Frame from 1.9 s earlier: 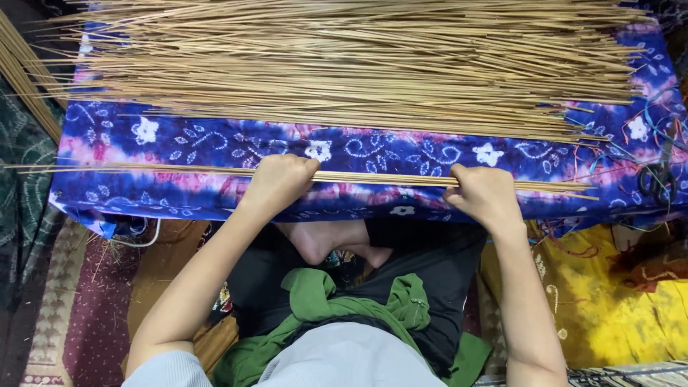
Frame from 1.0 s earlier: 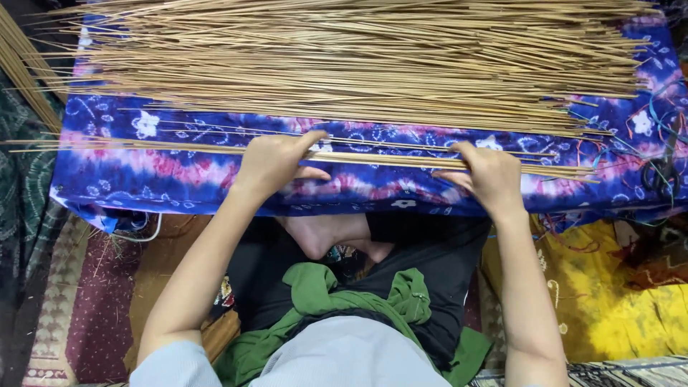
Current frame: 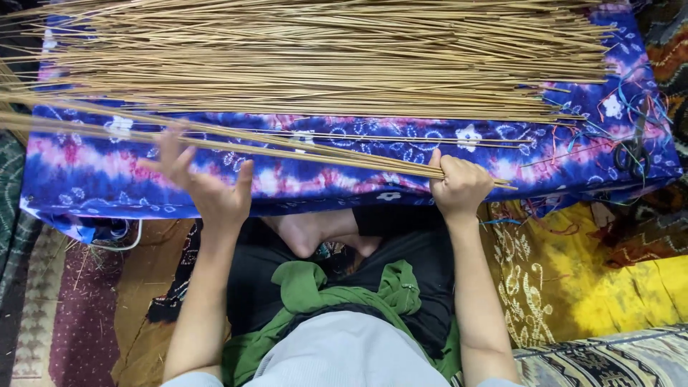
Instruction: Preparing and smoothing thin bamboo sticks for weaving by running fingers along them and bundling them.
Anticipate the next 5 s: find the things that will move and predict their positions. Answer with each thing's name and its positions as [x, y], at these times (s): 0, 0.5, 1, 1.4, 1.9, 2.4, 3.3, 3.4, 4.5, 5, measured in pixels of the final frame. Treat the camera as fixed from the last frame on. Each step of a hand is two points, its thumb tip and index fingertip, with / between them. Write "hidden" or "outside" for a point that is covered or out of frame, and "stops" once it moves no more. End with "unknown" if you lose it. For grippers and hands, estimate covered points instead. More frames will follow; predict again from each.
small bundle of bamboo sticks: [263, 145] [227, 176] [208, 192] [209, 198] [214, 199] stops
left hand: [257, 158]/[202, 142] [205, 165]/[239, 179] [169, 177]/[198, 192] [202, 181]/[222, 203] [209, 188]/[228, 206] [207, 190]/[228, 209] [197, 187]/[219, 206] [197, 187]/[217, 206] [184, 194]/[207, 210] [186, 191]/[206, 207]
right hand: [437, 153]/[444, 180] [384, 186]/[390, 166] [463, 166]/[425, 154] [450, 170]/[419, 151] [442, 174]/[419, 150] [466, 180]/[450, 153] [419, 194]/[425, 158] [419, 193]/[423, 159] [409, 203]/[395, 200] [401, 205]/[397, 192]

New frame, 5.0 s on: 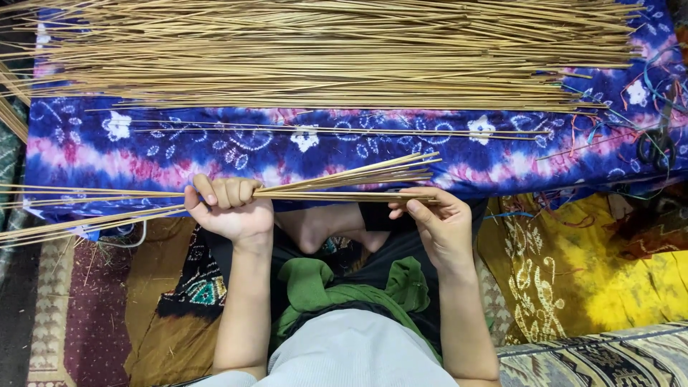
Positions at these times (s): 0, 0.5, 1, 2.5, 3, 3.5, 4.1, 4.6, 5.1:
right hand: [409, 203]/[405, 189] [417, 193]/[410, 186] [447, 192]/[414, 180] [432, 194]/[431, 188] [441, 190]/[440, 188] [452, 180]/[437, 167] [427, 181]/[424, 174] [433, 190]/[435, 176] [420, 190]/[419, 187]

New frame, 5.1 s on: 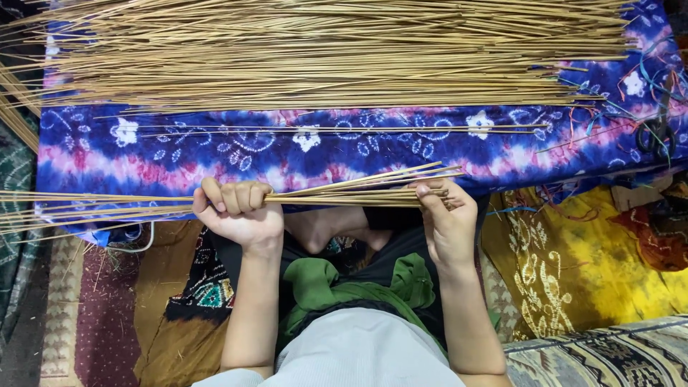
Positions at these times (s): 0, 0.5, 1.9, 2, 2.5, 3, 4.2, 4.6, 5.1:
left hand: [198, 190]/[216, 211] [190, 194]/[211, 213] [196, 190]/[215, 208] [195, 190]/[213, 209] [201, 190]/[217, 208] [237, 175]/[249, 194] [258, 184]/[270, 200] [236, 184]/[257, 207] [209, 191]/[244, 212]
right hand: [421, 189]/[420, 185] [419, 197]/[419, 186] [451, 191]/[444, 184] [471, 193]/[447, 181] [505, 211]/[453, 165] [478, 171]/[463, 165] [468, 178]/[464, 159] [439, 182]/[442, 152] [420, 188]/[416, 178]

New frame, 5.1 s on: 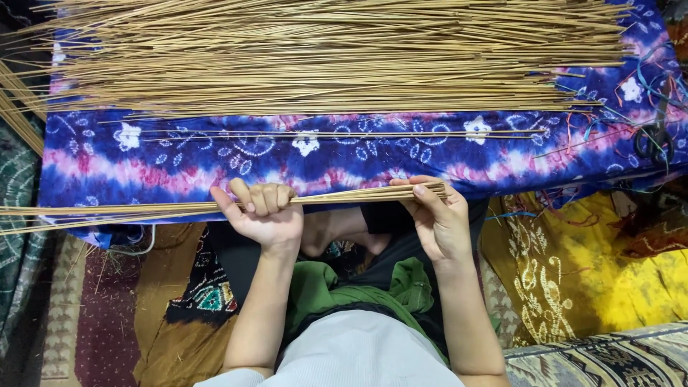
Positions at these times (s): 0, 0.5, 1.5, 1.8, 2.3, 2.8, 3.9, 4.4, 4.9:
small bundle of bamboo sticks: [226, 206] [225, 204] [235, 190] [264, 185] [288, 172] [289, 171] [287, 173] [292, 181] [292, 181]
left hand: [213, 192]/[246, 212] [206, 193]/[240, 212] [273, 163]/[300, 185] [328, 201]/[335, 199] [319, 170]/[326, 163] [328, 171]/[338, 162] [322, 171]/[327, 160] [329, 130]/[333, 115] [334, 132]/[335, 120]
right hand: [420, 189]/[416, 180] [416, 190]/[420, 186] [390, 185]/[385, 177] [432, 172]/[428, 166] [461, 171]/[460, 165] [456, 175]/[458, 161] [441, 174]/[451, 148] [438, 127]/[429, 112] [439, 122]/[440, 122]

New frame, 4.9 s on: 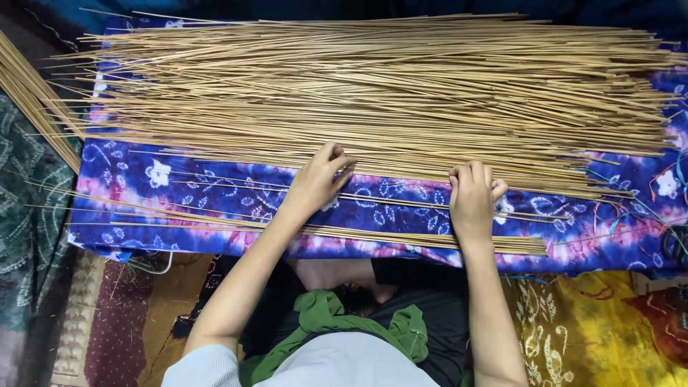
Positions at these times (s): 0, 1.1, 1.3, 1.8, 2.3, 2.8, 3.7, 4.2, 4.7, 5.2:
single thin bamboo stick: [339, 172] [333, 149] [303, 151] [237, 174] [230, 182] [224, 191] [232, 183] stops
left hand: [349, 177]/[351, 166] [333, 152]/[331, 148] [267, 139]/[244, 134] [322, 186]/[299, 170] [303, 190]/[291, 178] [335, 195]/[325, 190] [337, 191]/[329, 189] [340, 188]/[330, 190] stops
right hand: [451, 176]/[451, 177] [469, 161]/[480, 167] [496, 179]/[519, 186] [421, 206]/[428, 205] [457, 214]/[449, 208] [436, 213]/[426, 203] [455, 209]/[416, 202] [457, 208]/[418, 197] [417, 211]/[415, 198] [432, 209]/[415, 195]

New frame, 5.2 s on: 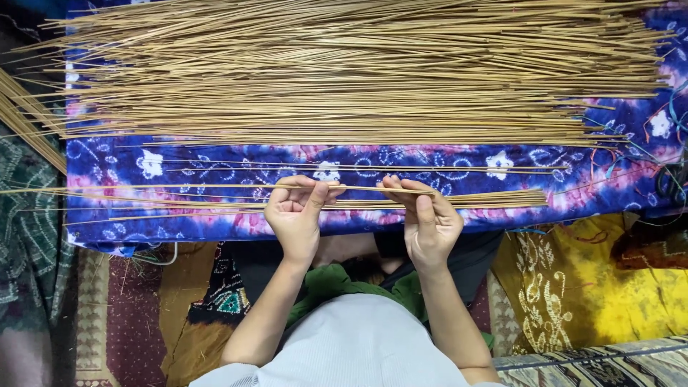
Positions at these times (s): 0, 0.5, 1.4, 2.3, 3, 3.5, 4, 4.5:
single thin bamboo stick: [210, 186] [211, 186] [218, 191] [219, 193] [280, 176] [386, 185] [422, 217] [447, 202]
left hand: [324, 182]/[312, 185] [329, 183]/[317, 185] [331, 185]/[321, 187] [336, 191]/[326, 192] [292, 174]/[306, 174] [290, 173]/[300, 169] [326, 187]/[340, 192] [311, 180]/[324, 182]
right hand: [423, 199]/[406, 184] [432, 195]/[411, 181] [425, 190]/[429, 187] [430, 196]/[435, 197] [557, 202]/[521, 197] [552, 205]/[531, 196] [484, 207]/[455, 210] [521, 205]/[507, 196]

